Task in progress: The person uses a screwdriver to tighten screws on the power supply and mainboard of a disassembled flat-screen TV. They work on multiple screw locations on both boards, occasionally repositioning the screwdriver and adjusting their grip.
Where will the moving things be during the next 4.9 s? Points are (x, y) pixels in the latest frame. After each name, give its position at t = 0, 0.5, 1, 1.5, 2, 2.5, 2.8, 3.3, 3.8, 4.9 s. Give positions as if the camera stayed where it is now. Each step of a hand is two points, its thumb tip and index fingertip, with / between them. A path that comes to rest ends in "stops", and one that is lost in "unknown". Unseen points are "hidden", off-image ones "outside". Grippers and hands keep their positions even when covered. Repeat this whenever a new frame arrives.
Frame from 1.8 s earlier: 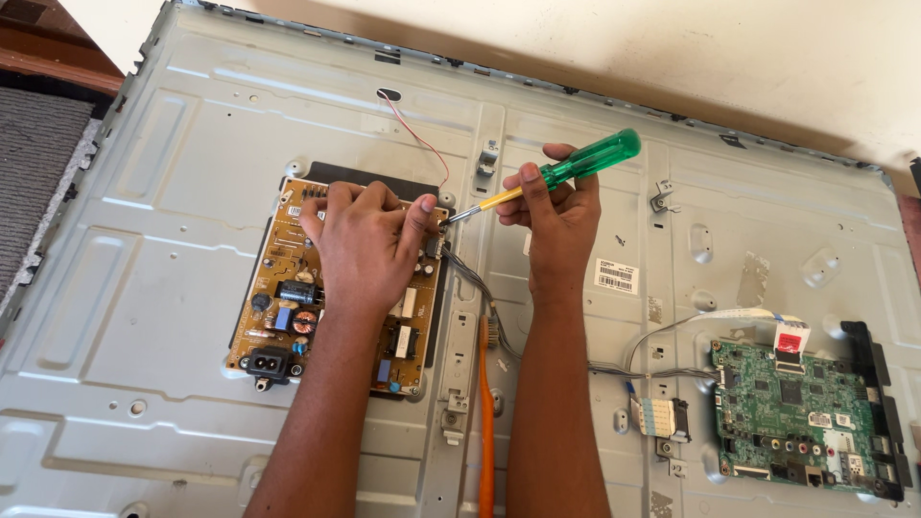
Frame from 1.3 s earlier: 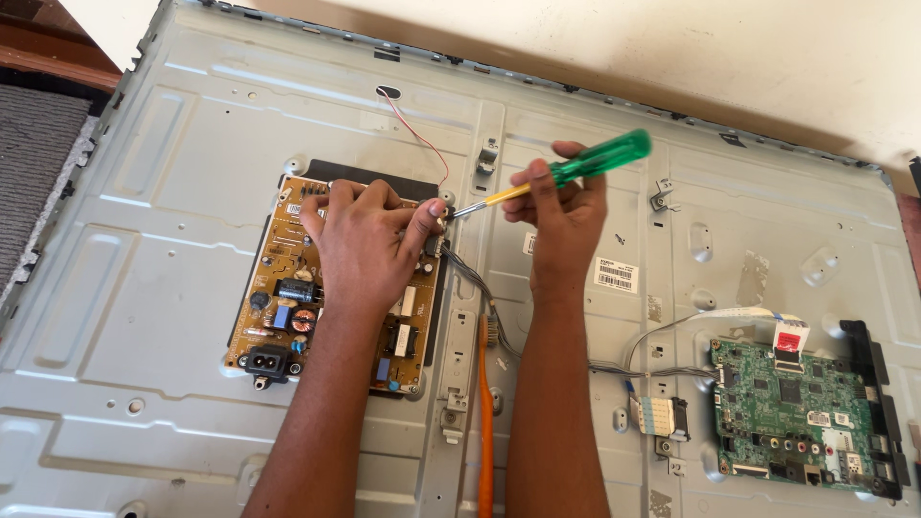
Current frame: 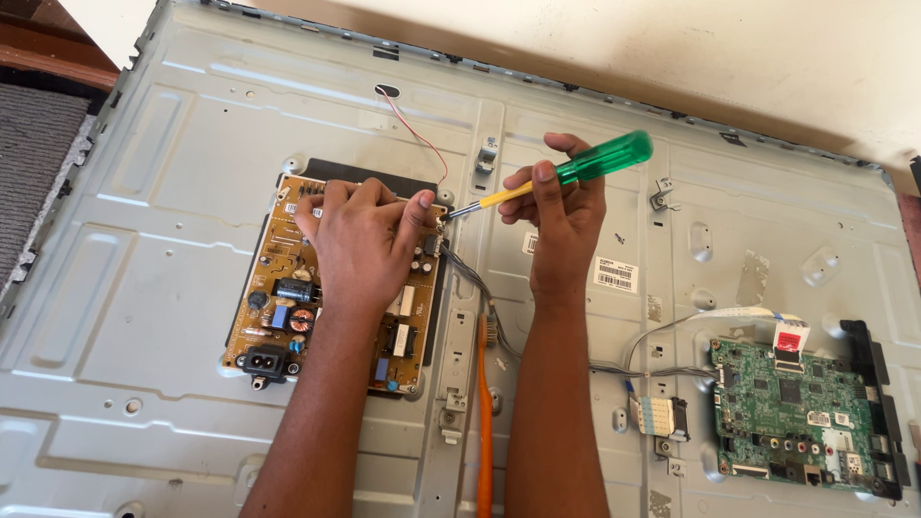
green-handled screwdriver with yellow shaft: (557, 176) (555, 176) (544, 173) (545, 173) (542, 173) (546, 170) (546, 171) (534, 164) stops
left hand: (429, 195)/(422, 226) (433, 198)/(425, 225) (429, 196)/(421, 225) (430, 196)/(411, 218) (430, 197)/(418, 219) (429, 197)/(422, 222) (430, 198)/(423, 222) (434, 204)/(421, 212) (427, 224)/(425, 218) (431, 224)/(425, 220)
right hand: (544, 163)/(550, 141) (543, 163)/(548, 142) (556, 171)/(546, 135) (558, 169)/(548, 134) (556, 169)/(545, 134) (559, 167)/(549, 133) (557, 165)/(549, 134) (528, 165)/(534, 128) (534, 166)/(543, 125) (542, 169)/(532, 125)

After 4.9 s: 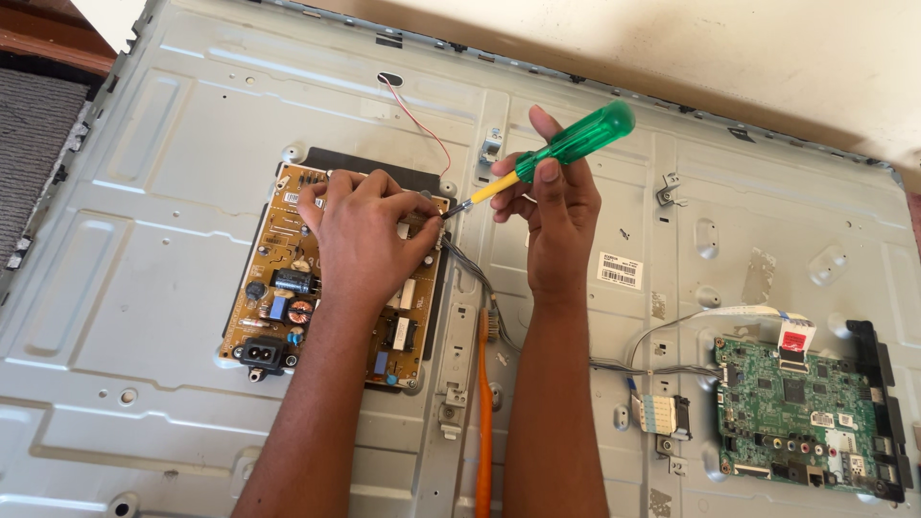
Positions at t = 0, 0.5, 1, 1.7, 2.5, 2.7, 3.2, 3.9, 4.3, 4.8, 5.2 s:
green-handled screwdriver with yellow shaft: (541, 160) (540, 158) (531, 152) (486, 148) (468, 143) (475, 153) (479, 148) (463, 147) (474, 161) stops
right hand: (549, 163)/(538, 118) (531, 178)/(535, 123) (512, 174)/(523, 127) (474, 181)/(478, 136) (450, 192)/(450, 173) (451, 198)/(453, 171) (454, 193)/(453, 168) (451, 191)/(450, 172) (448, 192)/(448, 169) (458, 197)/(450, 176) (457, 195)/(448, 172)

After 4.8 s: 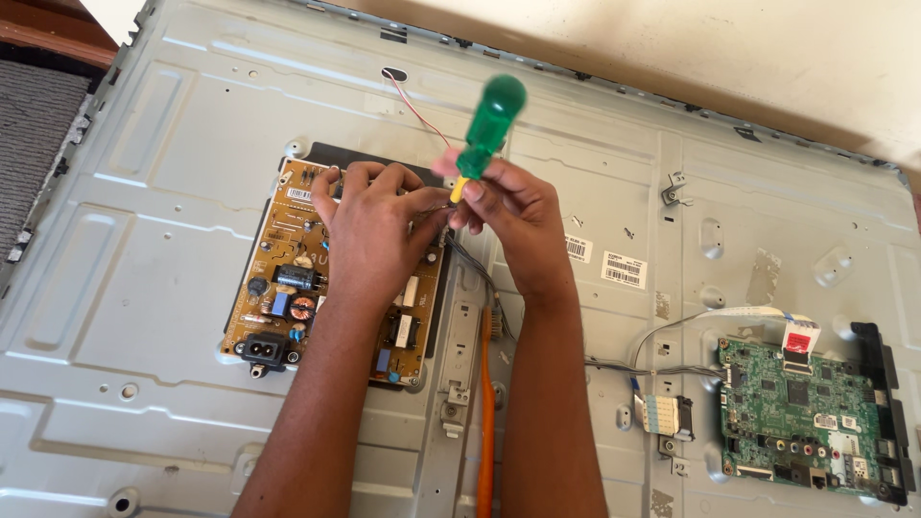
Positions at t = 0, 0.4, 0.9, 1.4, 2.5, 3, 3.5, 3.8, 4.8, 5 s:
green-handled screwdriver with yellow shaft: (479, 150) (486, 151) (471, 144) (556, 126) outside outside (880, 515) (834, 504) (875, 444) outside
left hand: (443, 220)/(442, 199) (443, 225)/(442, 202) (439, 219)/(439, 201) (453, 222)/(447, 198) (497, 460)/(496, 455) (542, 490)/(532, 472) outside outside/(594, 505) outside outside
right hand: (467, 191)/(459, 170) (467, 190)/(457, 166) (460, 184)/(453, 167) (522, 160)/(523, 134) outside/(849, 500) outside/(849, 496) outside/(828, 480) outside/(762, 492) (863, 493)/(879, 479) outside

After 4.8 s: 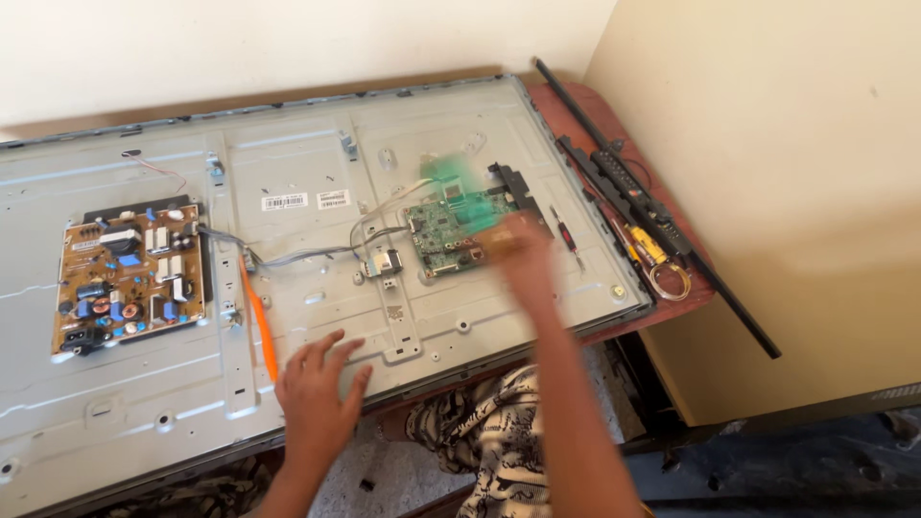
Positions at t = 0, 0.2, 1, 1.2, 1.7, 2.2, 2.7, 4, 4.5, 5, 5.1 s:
green-handled screwdriver with yellow shaft: (481, 219) (669, 214) (678, 263) (675, 261) (726, 250) (393, 291) (195, 256) (93, 144) (105, 147) (76, 150) (69, 151)
left hand: (365, 368)/(352, 338) (369, 381)/(362, 346) (367, 385)/(373, 352) (368, 384)/(374, 352) (365, 383)/(370, 348) (338, 343)/(342, 317) (135, 337)/(137, 338) (76, 227)/(74, 220) (73, 228)/(73, 217) (71, 231)/(67, 222) (71, 230)/(67, 223)
right hand: (492, 248)/(493, 236) (649, 225)/(663, 229) (665, 270)/(677, 269) (665, 266)/(675, 263) (706, 249)/(718, 254) (402, 303)/(407, 294) (192, 301)/(197, 284) (64, 163)/(74, 159) (74, 162)/(86, 163) (48, 169)/(57, 165) (41, 172)/(52, 167)

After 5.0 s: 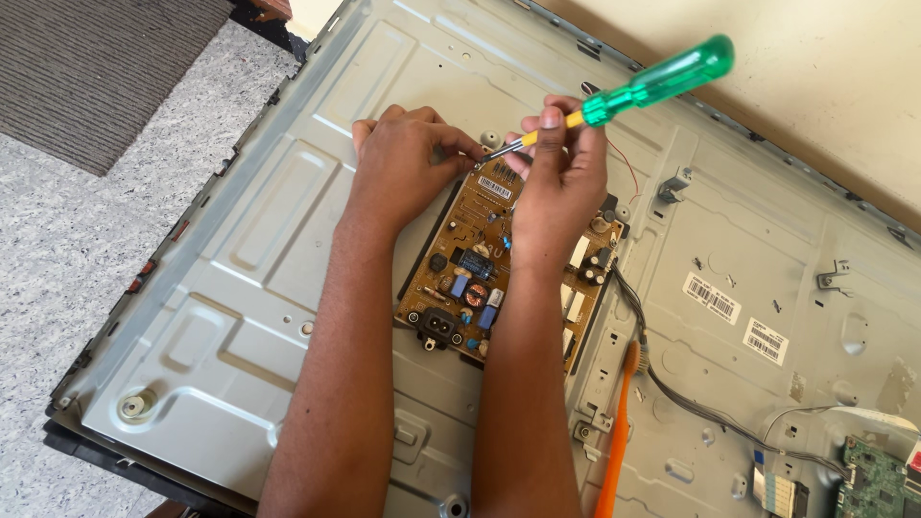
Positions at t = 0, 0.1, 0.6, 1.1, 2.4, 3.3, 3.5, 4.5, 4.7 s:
green-handled screwdriver with yellow shaft: (599, 108) (592, 104) (570, 95) (552, 82) (529, 91) (524, 98) (528, 105) (536, 94) (525, 88)
left hand: (472, 169)/(476, 157) (471, 168)/(474, 157) (468, 166)/(470, 157) (470, 164)/(472, 156) (486, 165)/(474, 151) (492, 162)/(480, 138) stops
right hand: (554, 110)/(550, 102) (545, 108)/(543, 101) (521, 106)/(528, 96) (521, 110)/(526, 77) (489, 120)/(501, 95) (482, 120)/(494, 107) (484, 122)/(500, 98) (520, 115)/(521, 93) (500, 116)/(511, 103)

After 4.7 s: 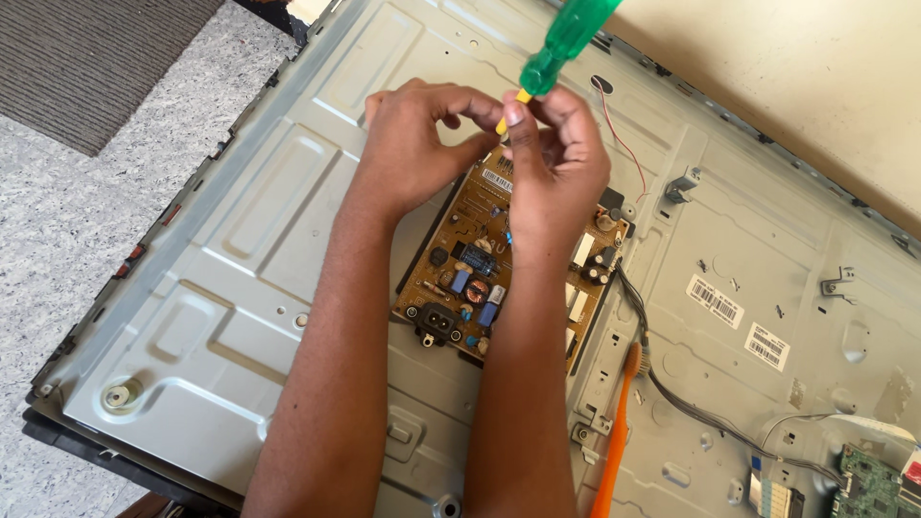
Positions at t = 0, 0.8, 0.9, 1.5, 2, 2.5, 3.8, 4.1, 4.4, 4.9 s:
green-handled screwdriver with yellow shaft: (541, 73) (525, 71) (526, 74) (673, 31) outside outside outside outside outside outside
left hand: (501, 150)/(497, 124) (500, 141)/(491, 122) (501, 143)/(492, 123) (402, 53)/(478, 57) (631, 216)/(613, 229) outside outside outside outside outside
right hand: (513, 102)/(525, 89) (501, 98)/(510, 84) (502, 99)/(514, 86) (617, 99)/(673, 69) outside outside outside outside outside outside

